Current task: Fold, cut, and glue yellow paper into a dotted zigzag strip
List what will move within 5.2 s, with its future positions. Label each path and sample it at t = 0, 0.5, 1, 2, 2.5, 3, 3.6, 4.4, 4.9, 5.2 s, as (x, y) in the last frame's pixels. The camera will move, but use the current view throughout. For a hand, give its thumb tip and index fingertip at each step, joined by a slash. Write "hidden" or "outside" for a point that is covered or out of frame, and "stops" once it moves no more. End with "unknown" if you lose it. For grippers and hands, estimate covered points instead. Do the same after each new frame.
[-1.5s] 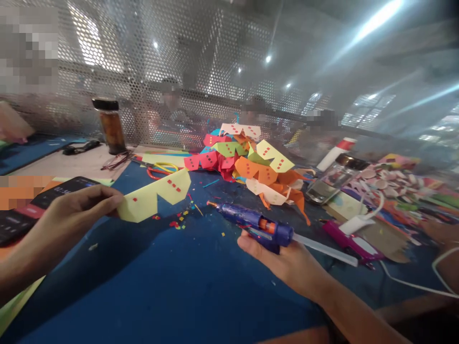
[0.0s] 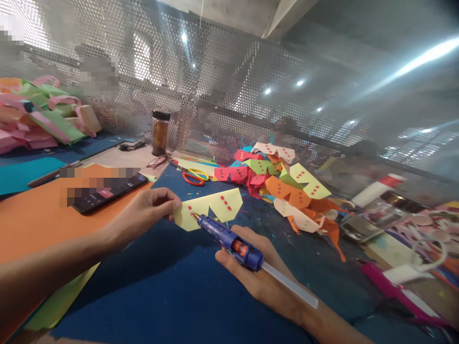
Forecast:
blue hot glue gun: (231, 242) (228, 246) (227, 250) (223, 255) (224, 256) (226, 256) (226, 251) (224, 253) stops
right hand: (219, 250)/(229, 258) (220, 252)/(232, 257) (224, 253)/(231, 259) (222, 258)/(227, 263) (222, 258)/(228, 263) (224, 257)/(229, 262) (225, 254)/(232, 261) (222, 259)/(231, 264) stops

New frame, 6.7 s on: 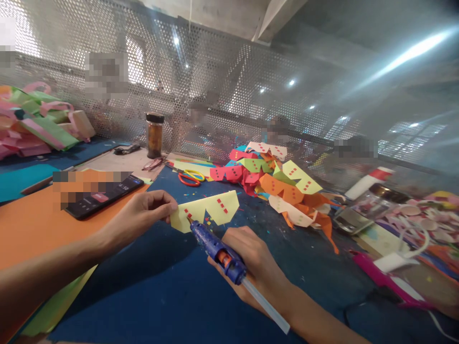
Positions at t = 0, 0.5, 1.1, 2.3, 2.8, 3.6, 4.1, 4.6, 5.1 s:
yellow notched paper strip with red dots: (204, 205) (205, 206) (204, 206) (192, 189) (195, 195) (198, 201) (200, 205) stops
blue hot glue gun: (218, 252) (219, 251) (219, 250) (239, 235) (231, 241) (225, 241) (226, 243) (223, 239) (222, 238)
left hand: (180, 204)/(176, 214) (180, 205)/(175, 214) (179, 205)/(175, 214) (170, 191)/(167, 197) (174, 193)/(169, 203) (176, 195)/(170, 207) (175, 201)/(172, 208) stops
right hand: (217, 257)/(224, 261) (217, 256)/(225, 261) (219, 258)/(230, 263) (227, 241)/(240, 252) (222, 245)/(238, 257) (218, 241)/(230, 246) (215, 248)/(225, 256) (214, 247)/(222, 256) (213, 245)/(221, 255)

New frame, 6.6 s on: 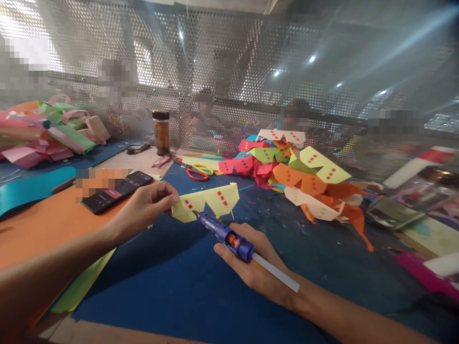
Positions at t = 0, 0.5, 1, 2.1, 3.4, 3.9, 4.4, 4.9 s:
yellow notched paper strip with red dots: (205, 200) (205, 200) (205, 199) (205, 199) (180, 162) (181, 164) (185, 168) (185, 168)
blue hot glue gun: (225, 236) (225, 236) (225, 237) (225, 237) (232, 217) (219, 214) stops
left hand: (181, 195)/(177, 204) (181, 196)/(177, 204) (181, 196)/(177, 205) (180, 195)/(177, 205) (158, 173)/(156, 178) (160, 173)/(158, 179) (162, 177)/(161, 182) (161, 178)/(161, 183)
right hand: (217, 244)/(231, 254) (216, 244)/(232, 257) (216, 245)/(234, 259) (217, 246)/(236, 260) (222, 231)/(224, 235) (212, 226)/(213, 226) stops

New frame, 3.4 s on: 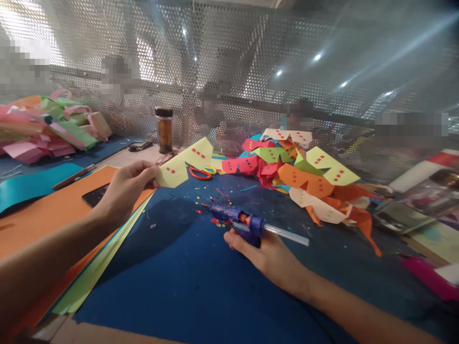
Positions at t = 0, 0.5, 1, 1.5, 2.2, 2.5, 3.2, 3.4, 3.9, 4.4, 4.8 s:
yellow notched paper strip with red dots: (184, 161) (186, 163) (189, 167) (189, 167) (199, 183) (204, 192) (206, 196) stops
blue hot glue gun: (237, 219) (223, 215) (222, 213) (223, 213) (233, 222) (231, 225) (226, 236) (225, 236) (227, 237) (224, 240) (229, 236)
left hand: (162, 171)/(160, 177) (164, 172)/(162, 178) (166, 176)/(165, 181) (165, 177)/(164, 182) (174, 184)/(173, 190) (177, 189)/(175, 195) stops
right hand: (227, 233)/(228, 237) (217, 227)/(217, 227) (214, 227)/(215, 227) (215, 226)/(217, 229) (223, 232)/(230, 244) (221, 234)/(233, 246) (223, 245)/(233, 249) (222, 246)/(231, 248) (224, 246)/(234, 249) (220, 246)/(232, 251) (226, 243)/(234, 249)

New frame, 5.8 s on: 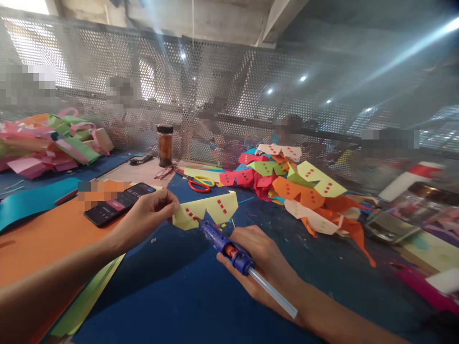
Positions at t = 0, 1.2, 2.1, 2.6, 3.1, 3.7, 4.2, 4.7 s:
blue hot glue gun: (226, 247) (226, 248) (225, 249) (225, 249) (226, 249) (226, 245) (232, 236) (233, 231)

